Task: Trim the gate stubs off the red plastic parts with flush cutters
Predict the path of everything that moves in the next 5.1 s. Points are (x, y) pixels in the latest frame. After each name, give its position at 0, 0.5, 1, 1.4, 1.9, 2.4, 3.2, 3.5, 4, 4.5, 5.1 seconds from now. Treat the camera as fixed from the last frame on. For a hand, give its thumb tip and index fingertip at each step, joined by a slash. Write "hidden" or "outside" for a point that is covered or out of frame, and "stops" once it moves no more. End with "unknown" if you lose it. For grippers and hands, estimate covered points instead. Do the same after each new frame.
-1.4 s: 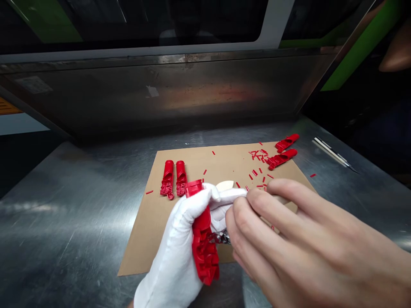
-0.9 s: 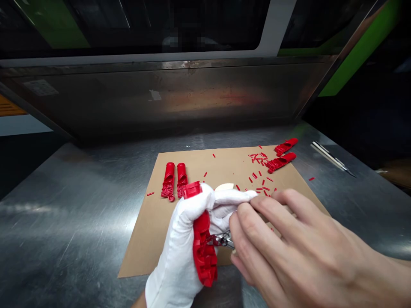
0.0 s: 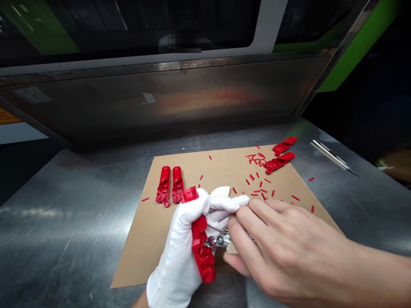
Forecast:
red plastic part: (200, 238) (223, 232) (237, 241) (215, 250) (203, 250) (203, 251) (198, 271) (197, 270) (198, 271) (200, 258) (202, 249)
flush cutters with cream handles: (222, 242) (244, 239) (254, 253) (233, 252) (226, 255) (234, 235) (234, 278) (229, 279) (229, 279) (234, 270) (240, 253)
left hand: (204, 198)/(222, 212) (217, 199)/(217, 215) (237, 213)/(230, 226) (220, 206)/(219, 224) (213, 211)/(216, 228) (213, 214)/(209, 234) (206, 231)/(212, 257) (206, 231)/(211, 259) (201, 238)/(197, 262) (199, 218)/(197, 250) (210, 211)/(219, 212)
right hand: (229, 246)/(242, 236) (268, 237)/(252, 234) (279, 247)/(256, 236) (246, 247)/(247, 241) (230, 250)/(233, 234) (250, 235)/(244, 224) (246, 280)/(246, 261) (234, 291)/(236, 260) (239, 290)/(232, 264) (244, 278)/(232, 261) (223, 269)/(226, 248)

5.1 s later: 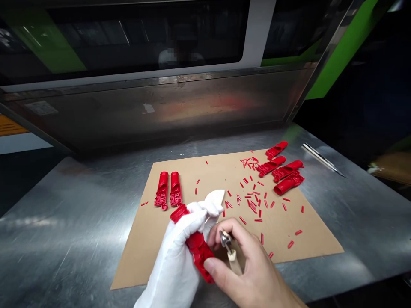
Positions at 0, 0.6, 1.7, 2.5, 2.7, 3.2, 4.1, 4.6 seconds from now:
red plastic part: (195, 245) (197, 250) (184, 249) (188, 237) (189, 236) (188, 235) (192, 231) (197, 229)
flush cutters with cream handles: (231, 250) (234, 254) (266, 214) (223, 233) (218, 236) (219, 239) (220, 237) (225, 237)
left hand: (203, 211)/(211, 212) (204, 218)/(211, 226) (179, 205)/(178, 208) (186, 191)/(199, 194) (189, 192)/(203, 196) (188, 191)/(200, 190) (188, 188)/(201, 186) (188, 188)/(199, 187)
right hand: (215, 264)/(218, 246) (222, 254)/(220, 251) (251, 219)/(252, 197) (235, 242)/(229, 216) (224, 243)/(220, 212) (226, 242)/(225, 219) (225, 238)/(226, 216) (229, 237)/(238, 226)

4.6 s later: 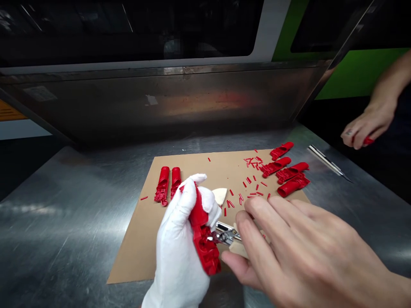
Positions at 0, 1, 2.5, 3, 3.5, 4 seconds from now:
red plastic part: (202, 229) (202, 239) hidden (183, 180) (187, 180) (187, 180)
red plastic part: (293, 187) (293, 187) (293, 187) (296, 185) (251, 250) (243, 246)
flush cutters with cream handles: (231, 239) (265, 232) (306, 190) (293, 184) (267, 290) hidden
left hand: (193, 185)/(204, 184) (205, 188)/(214, 194) unknown
right hand: (235, 239)/(244, 228) (246, 250)/(254, 228) (296, 195)/(307, 190) (286, 192)/(297, 188) (270, 285)/(254, 275) (262, 266)/(251, 271)

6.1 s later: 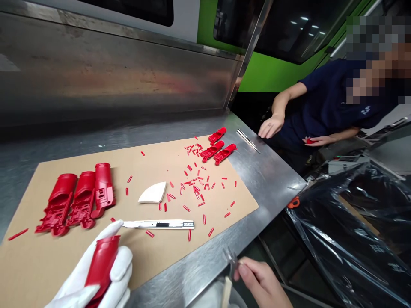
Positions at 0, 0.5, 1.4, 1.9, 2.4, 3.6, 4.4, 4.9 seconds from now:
red plastic part: hidden hidden (114, 281) (116, 269) (104, 278) (97, 286) (108, 271) (97, 277)
flush cutters with cream handles: (229, 275) (227, 256) (222, 216) (181, 291) hidden (142, 271) (142, 266) (146, 265)

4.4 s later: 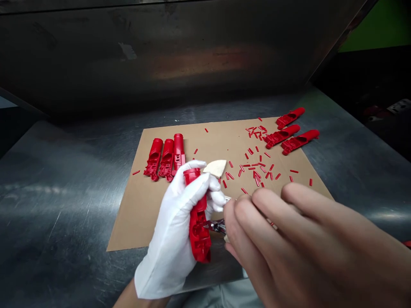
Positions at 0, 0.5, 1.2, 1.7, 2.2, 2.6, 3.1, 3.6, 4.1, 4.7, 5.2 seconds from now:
red plastic part: (198, 217) (194, 219) (191, 227) (192, 219) (191, 218) (191, 217) (186, 219) (185, 224) (183, 226) (181, 225) (180, 225)
flush cutters with cream handles: (220, 226) (222, 227) (222, 234) (219, 225) (218, 224) (216, 223) (213, 228) (215, 231) (212, 234) (209, 231) (208, 233)
left hand: (207, 177)/(204, 170) (203, 179)/(199, 167) (205, 177)/(201, 171) (200, 175)/(195, 168) (201, 174)/(195, 169) (201, 174)/(194, 168) (197, 176)/(191, 169) (199, 183)/(190, 173) (199, 184)/(190, 177) (199, 186)/(190, 179) (194, 186)/(182, 178)
right hand: (240, 244)/(228, 219) (237, 233)/(232, 217) (234, 234)/(234, 222) (234, 231)/(224, 204) (238, 228)/(237, 218) (230, 237)/(229, 215) (231, 237)/(222, 218) (238, 228)/(236, 228) (233, 240)/(225, 229) (225, 230)/(225, 214) (215, 244)/(232, 232)

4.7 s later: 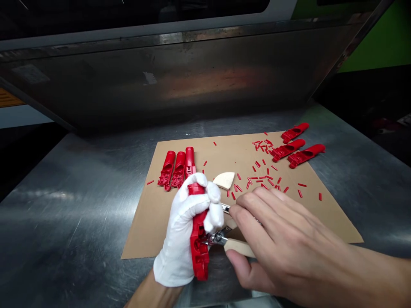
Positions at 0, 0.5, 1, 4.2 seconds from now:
red plastic part: (198, 233) (196, 233) (199, 245) (188, 259)
flush cutters with cream handles: (223, 240) (222, 242) (226, 252) (230, 248)
left hand: (213, 197)/(205, 190) (208, 196)/(198, 189) (211, 206)/(203, 200) (203, 203)/(195, 204)
right hand: (239, 239)/(237, 224) (229, 252)/(244, 242) (235, 266)/(251, 253) (215, 249)/(217, 245)

